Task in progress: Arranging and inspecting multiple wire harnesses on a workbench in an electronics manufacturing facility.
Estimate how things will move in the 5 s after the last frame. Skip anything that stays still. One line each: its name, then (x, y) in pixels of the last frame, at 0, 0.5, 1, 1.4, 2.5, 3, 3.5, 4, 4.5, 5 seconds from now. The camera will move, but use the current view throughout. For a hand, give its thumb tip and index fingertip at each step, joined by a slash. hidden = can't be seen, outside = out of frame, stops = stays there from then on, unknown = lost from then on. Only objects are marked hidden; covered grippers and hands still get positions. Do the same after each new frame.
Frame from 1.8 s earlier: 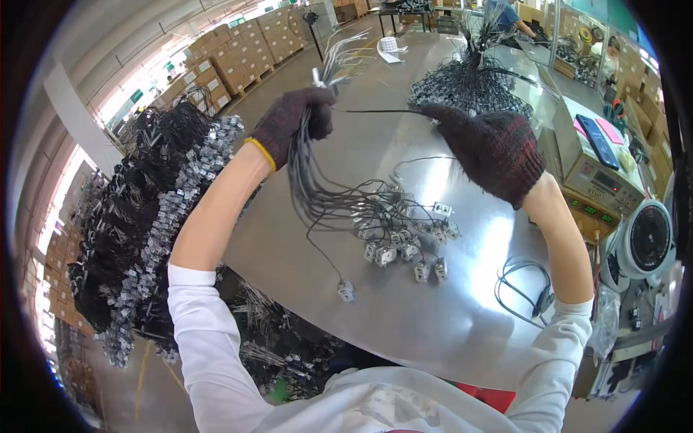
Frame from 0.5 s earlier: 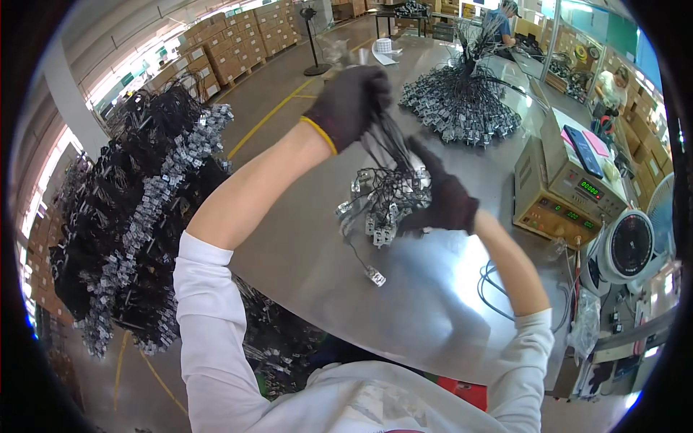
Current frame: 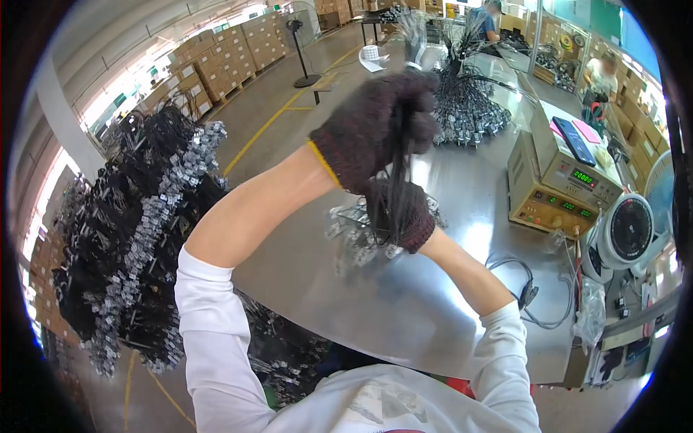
tied bundle of black wires with metal switches: (398, 189) (342, 233) (327, 251) (330, 256) (332, 253) (341, 253) (384, 224) (385, 217) (376, 216) (376, 217)
left hand: (426, 79)/(439, 87) (303, 207)/(312, 203) (312, 232)/(312, 234) (309, 233)/(311, 229) (299, 231)/(303, 227) (303, 220)/(307, 215) (345, 184)/(335, 178) (355, 180)/(350, 179) (359, 177)/(351, 177) (358, 176)/(345, 174)
right hand: (362, 208)/(355, 186) (365, 210)/(357, 205) (340, 249)/(339, 247) (350, 256)/(334, 228) (320, 238)/(319, 205) (365, 243)/(371, 228) (433, 310)/(441, 279) (435, 283)/(447, 254) (402, 300)/(388, 278) (384, 337)/(378, 315)

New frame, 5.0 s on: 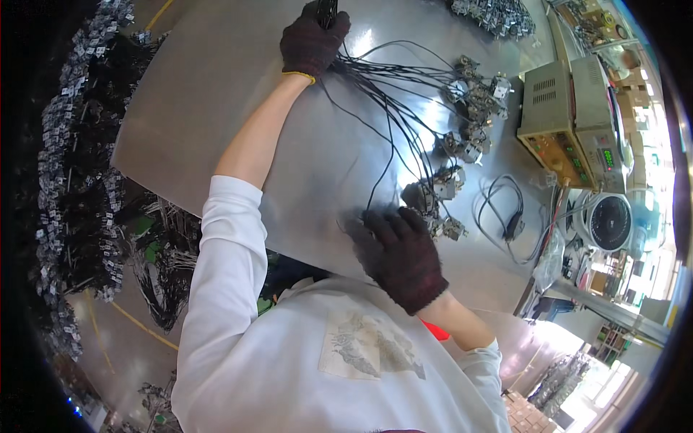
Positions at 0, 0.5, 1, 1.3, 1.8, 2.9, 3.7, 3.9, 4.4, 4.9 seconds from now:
tied bundle of black wires with metal switches: (374, 81) (375, 86) (378, 94) (375, 95) (371, 89) (370, 72) (368, 55) (370, 54) (376, 54) (369, 52)
left hand: (346, 16)/(323, 10) (342, 32)/(307, 5) (375, 253)/(386, 197) (363, 259)/(380, 222) (356, 253)/(351, 225) (374, 216)/(379, 193) (377, 214)/(385, 178) (373, 211)/(383, 177) (369, 207)/(379, 178) (350, 217)/(350, 169)
right hand: (367, 254)/(363, 228) (444, 237)/(463, 213) (429, 239)/(435, 217) (400, 248)/(413, 221) (387, 228)/(388, 219) (401, 204)/(408, 170) (420, 191)/(434, 166) (427, 169)/(450, 138) (440, 131)/(449, 113) (388, 187)/(396, 169)

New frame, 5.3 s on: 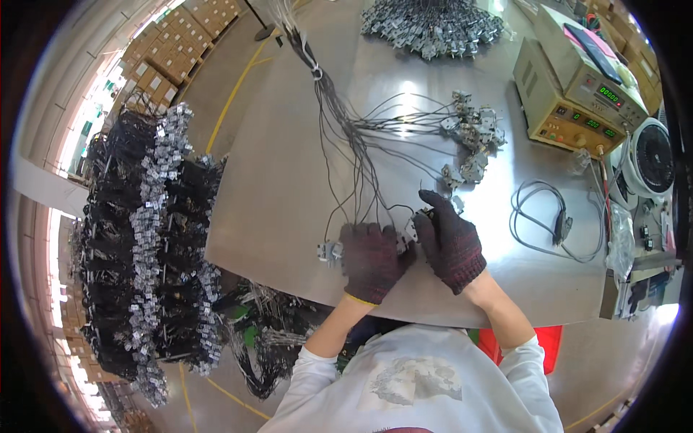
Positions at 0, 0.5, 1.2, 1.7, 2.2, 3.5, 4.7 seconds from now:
left hand: (410, 250)/(389, 235) (411, 251)/(387, 222) (420, 252)/(409, 225) (419, 254)/(406, 226) (438, 241)/(421, 216) (443, 236)/(442, 186) (433, 239)/(432, 200)
right hand: (420, 224)/(425, 201) (415, 247)/(416, 226) (432, 221)/(453, 177) (413, 233)/(399, 204) (448, 196)/(445, 174) (450, 206)/(456, 168) (450, 198)/(454, 185)

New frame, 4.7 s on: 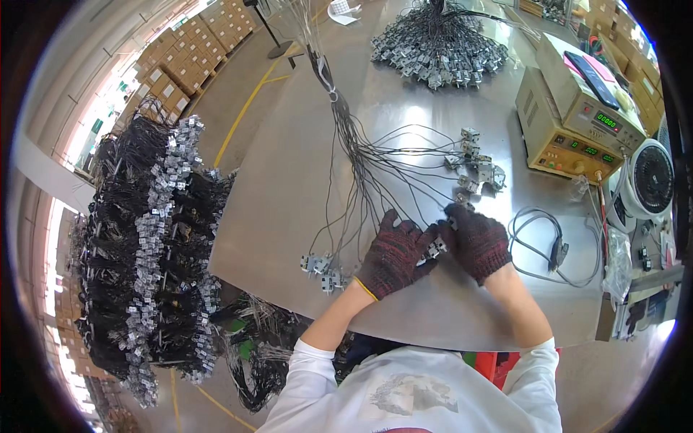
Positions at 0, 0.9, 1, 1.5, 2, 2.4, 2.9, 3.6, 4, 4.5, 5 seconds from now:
left hand: (431, 264)/(431, 227) (415, 270)/(420, 237) (414, 271)/(420, 238) (414, 271)/(419, 238) (412, 277)/(422, 246) (411, 275)/(419, 248) (456, 271)/(459, 229) (465, 247)/(463, 228) (464, 248)/(461, 232) (457, 259)/(458, 233) (467, 254)/(464, 232)
right hand: (449, 226)/(453, 213) (448, 227)/(449, 218) (443, 241)/(444, 232) (459, 201)/(458, 188) (448, 233)/(455, 234) (476, 217)/(479, 205) (456, 241)/(455, 226) (507, 202)/(515, 189) (505, 194)/(500, 189) (472, 233)/(466, 211) (493, 217)/(496, 197)

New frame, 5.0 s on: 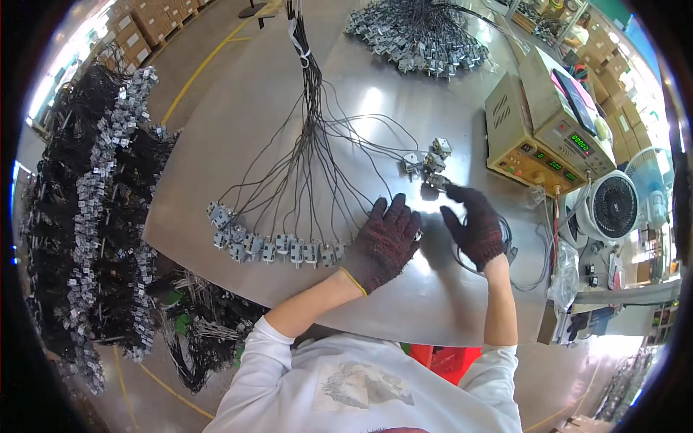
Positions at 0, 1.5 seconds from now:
right hand: (445, 211)/(451, 191) (429, 203)/(430, 202)

